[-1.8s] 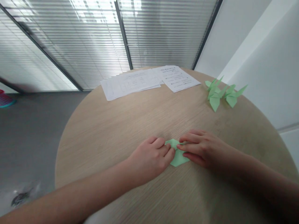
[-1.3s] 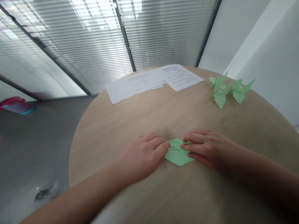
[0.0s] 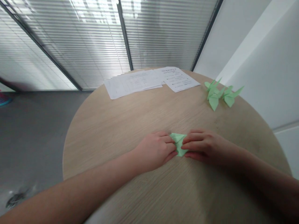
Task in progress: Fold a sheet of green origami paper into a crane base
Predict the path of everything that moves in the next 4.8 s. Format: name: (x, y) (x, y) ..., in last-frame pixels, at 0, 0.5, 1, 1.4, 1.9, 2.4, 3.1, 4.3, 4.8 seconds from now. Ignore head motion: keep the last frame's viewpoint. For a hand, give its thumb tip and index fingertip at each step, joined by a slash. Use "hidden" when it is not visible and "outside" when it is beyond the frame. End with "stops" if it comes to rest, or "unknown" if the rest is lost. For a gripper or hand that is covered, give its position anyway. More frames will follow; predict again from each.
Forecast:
left hand: (178, 154)/(173, 153) (175, 153)/(173, 153) (176, 162)/(179, 155) (175, 160)/(179, 156) (174, 157)/(174, 157) (175, 159)/(183, 152) (174, 163)/(181, 151) (173, 161)/(180, 149) (173, 159)/(176, 152)
right hand: (186, 154)/(184, 155) (186, 153)/(183, 154) (186, 147)/(186, 152) (183, 145)/(185, 150) (182, 144)/(185, 149) (182, 143)/(185, 148) (182, 142)/(185, 148) (183, 147)/(183, 153) (181, 144)/(186, 149)

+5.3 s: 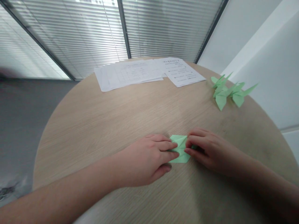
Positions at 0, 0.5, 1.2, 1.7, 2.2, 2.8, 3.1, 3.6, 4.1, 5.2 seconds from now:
left hand: (172, 169)/(182, 159) (172, 170)/(184, 156) (173, 171)/(181, 154) (173, 171)/(181, 153) (173, 171)/(181, 154) (172, 172)/(182, 155) (172, 172)/(182, 155) (171, 172)/(183, 157) (176, 174)/(179, 159) (167, 154)/(173, 142)
right hand: (186, 149)/(189, 153) (185, 146)/(190, 153) (189, 143)/(196, 148) (193, 157)/(186, 157) unknown

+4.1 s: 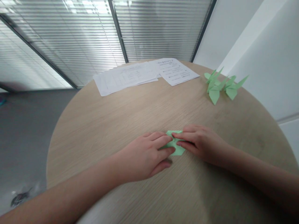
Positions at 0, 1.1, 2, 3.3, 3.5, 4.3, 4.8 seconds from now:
partly folded green origami paper: (176, 143) (174, 143) (171, 139) (175, 129) (174, 130) (175, 132) (175, 132)
left hand: (172, 166)/(175, 153) (164, 149)/(169, 137) (160, 134)/(160, 132) (169, 139)/(171, 133) (169, 141)/(172, 133) stops
right hand: (178, 142)/(172, 138) (184, 136)/(178, 128) (181, 136)/(178, 138) (182, 124)/(178, 123) (182, 126)/(175, 124) (178, 129)/(176, 122) (183, 120)/(181, 119)

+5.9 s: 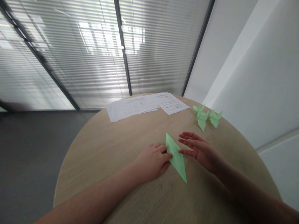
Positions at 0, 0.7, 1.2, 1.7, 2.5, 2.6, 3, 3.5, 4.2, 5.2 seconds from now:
partly folded green origami paper: (176, 157) (176, 156) (176, 165) (178, 172) (179, 184) (180, 185) (182, 178) (174, 149) (172, 157) (173, 166)
left hand: (169, 164)/(172, 159) (168, 162)/(168, 160) (170, 162)/(167, 162) (176, 164)/(168, 167) (169, 156)/(169, 157) (171, 161)/(171, 157) (169, 168)/(167, 168) (167, 152)/(168, 154) (168, 153)/(168, 148) (167, 158)/(169, 162)
right hand: (187, 140)/(184, 135) (189, 138)/(187, 133) (185, 144)/(181, 136) (186, 149)/(177, 136) (185, 147)/(179, 139) (186, 144)/(182, 139) (190, 138)/(188, 137) (185, 140)/(181, 138) (177, 158)/(171, 148) (176, 160)/(177, 166)

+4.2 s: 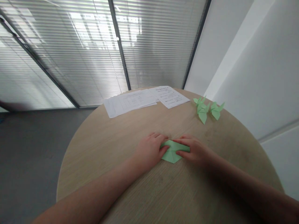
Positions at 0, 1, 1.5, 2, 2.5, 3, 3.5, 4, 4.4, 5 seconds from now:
partly folded green origami paper: (172, 151) (173, 160) (173, 159) (174, 160) (174, 160) (177, 162) (174, 160) stops
left hand: (168, 147)/(168, 142) (167, 152)/(169, 156) (170, 154)/(170, 158) (170, 157)/(169, 160) (169, 156)/(169, 159) (171, 163)/(169, 161) (166, 164)/(167, 157) (156, 152)/(156, 155) (166, 161)/(169, 161) (167, 158)/(169, 163)
right hand: (177, 152)/(171, 142) (176, 153)/(177, 159) (175, 153)/(176, 159) (176, 154)/(177, 161) (177, 155)/(173, 156) (176, 155)/(177, 161) (183, 156)/(185, 161) (184, 158)/(186, 160) (185, 158)/(188, 161) (181, 163)/(177, 166)

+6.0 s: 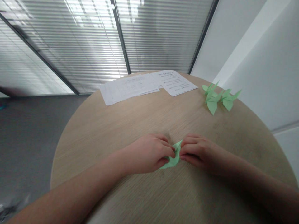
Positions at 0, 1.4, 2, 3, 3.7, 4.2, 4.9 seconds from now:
left hand: (170, 159)/(174, 164) (168, 178)/(179, 166) (169, 177)/(179, 165) (170, 175)/(181, 163) (166, 172)/(172, 173) (167, 171)/(169, 173) (169, 170)/(177, 169)
right hand: (180, 157)/(181, 161) (179, 154)/(185, 158) (181, 151)/(187, 157) (180, 150)/(185, 156) (180, 160)/(179, 163) (179, 154)/(184, 159) (180, 152)/(185, 158)

